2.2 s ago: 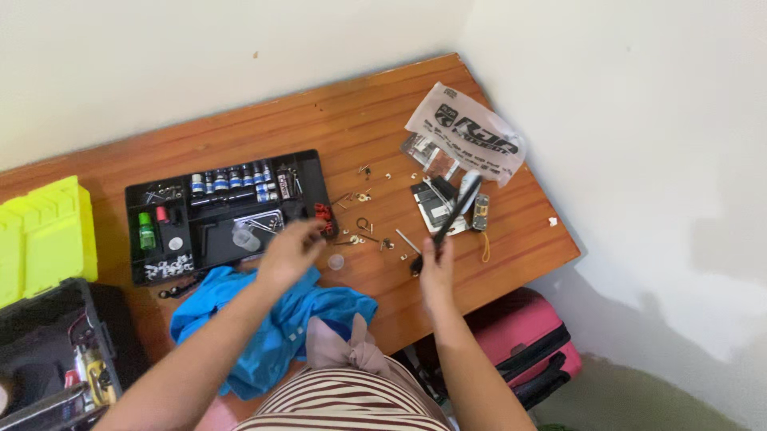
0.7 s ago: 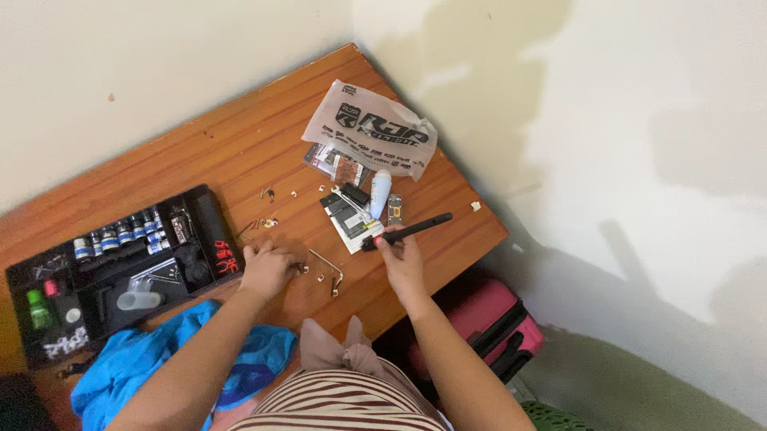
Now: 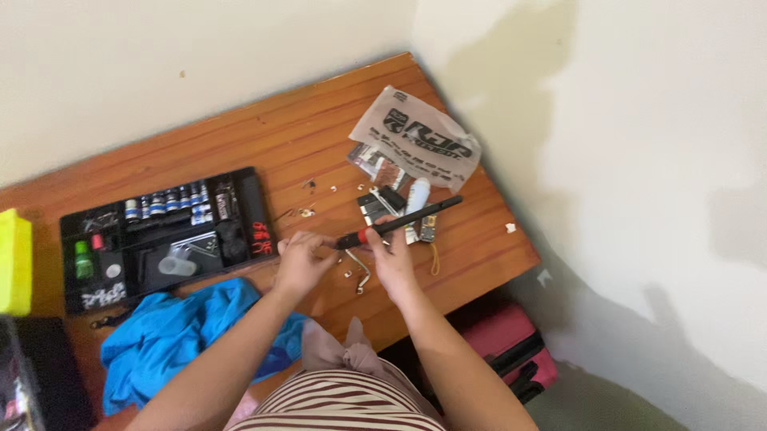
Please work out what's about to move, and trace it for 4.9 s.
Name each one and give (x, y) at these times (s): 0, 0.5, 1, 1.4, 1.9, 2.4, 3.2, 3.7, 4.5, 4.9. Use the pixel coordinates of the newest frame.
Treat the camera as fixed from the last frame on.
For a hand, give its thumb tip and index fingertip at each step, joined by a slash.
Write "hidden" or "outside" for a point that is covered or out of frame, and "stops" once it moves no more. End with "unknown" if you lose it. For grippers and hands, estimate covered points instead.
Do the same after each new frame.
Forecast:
black brush with red collar: (398, 223) (364, 217) (339, 226) (332, 226) (327, 223) (336, 205) (311, 173) (283, 147) (295, 117) (275, 131)
small thin metal part: hidden (279, 249) (263, 256) (264, 256) hidden hidden hidden hidden (153, 176) (208, 178)
left hand: (336, 257)/(333, 246) (292, 254)/(286, 245) (265, 266)/(257, 260) (265, 266)/(258, 259) (262, 266)/(259, 254) (268, 240)/(264, 230) (190, 192)/(210, 199) (151, 182)/(167, 187) (148, 179)/(139, 174) (215, 185)/(199, 183)
right hand: (369, 232)/(378, 222) (331, 226)/(340, 217) (301, 241)/(312, 228) (296, 241)/(307, 227) (292, 241)/(302, 229) (304, 219)/(314, 208) (276, 189)/(288, 178) (234, 174)/(247, 160) (253, 141)/(266, 130) (233, 146)/(248, 131)

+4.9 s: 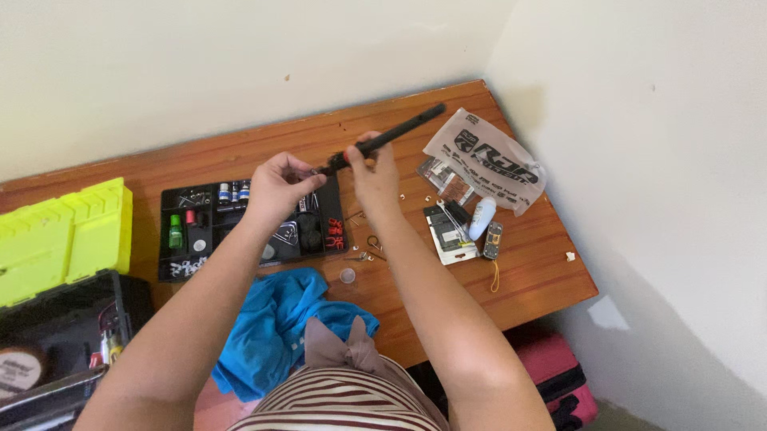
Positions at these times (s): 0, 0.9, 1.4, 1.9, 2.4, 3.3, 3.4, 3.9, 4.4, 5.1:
black brush with red collar: (385, 138) (401, 171) (409, 186) (426, 205) (414, 209) (426, 208) (429, 207) (489, 234) (487, 225) (245, 241)
small thin metal part: (316, 172) (330, 195) (340, 204) (349, 213) (333, 215) (309, 219) (301, 208) (292, 188) (300, 183) hidden
left hand: (322, 179)/(308, 175) (336, 201)/(325, 195) (342, 203)/(334, 196) (344, 209)/(344, 213) (338, 201)/(349, 213) (305, 218)/(303, 215) (299, 210)/(293, 205) (291, 196)/(288, 187) (306, 188)/(300, 176) (231, 228)/(239, 222)
right hand: (348, 146)/(360, 135) (367, 180)/(376, 170) (377, 190)/(387, 182) (388, 208)/(398, 200) (382, 211)/(391, 201) (389, 213)/(400, 205) (393, 212)/(404, 205) (455, 232)/(465, 228) (451, 227)/(461, 223) (360, 266)/(365, 245)

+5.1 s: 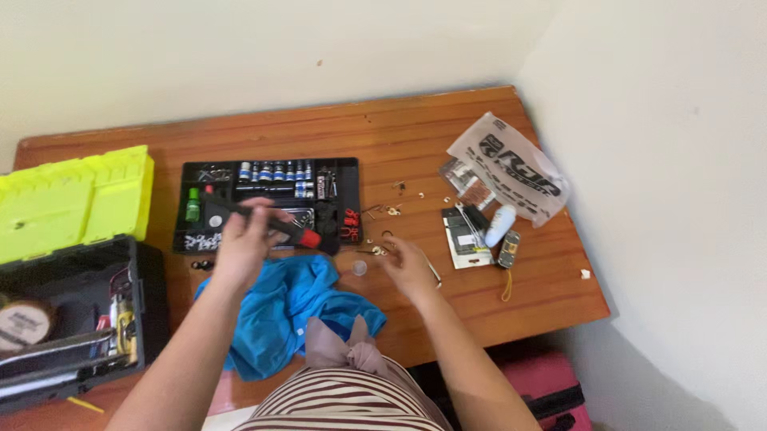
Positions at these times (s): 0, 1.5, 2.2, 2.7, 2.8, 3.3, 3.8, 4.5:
black brush with red collar: (271, 223) (214, 240) (318, 230) (481, 226) (491, 233) (485, 233) (512, 256) (501, 232)
left hand: (259, 208)/(267, 203) (211, 232)/(214, 224) (315, 235)/(304, 210) (348, 265)/(362, 254) (352, 259)/(362, 254) (391, 237)/(397, 221) (443, 264)/(455, 242) (406, 236)/(419, 227)
right hand: (378, 260)/(385, 239) (351, 197)/(352, 192) (323, 245)/(326, 223) (463, 237)/(461, 232) (474, 243)/(470, 240) (475, 254)/(482, 252) (497, 278)/(512, 275) (480, 253)/(483, 252)

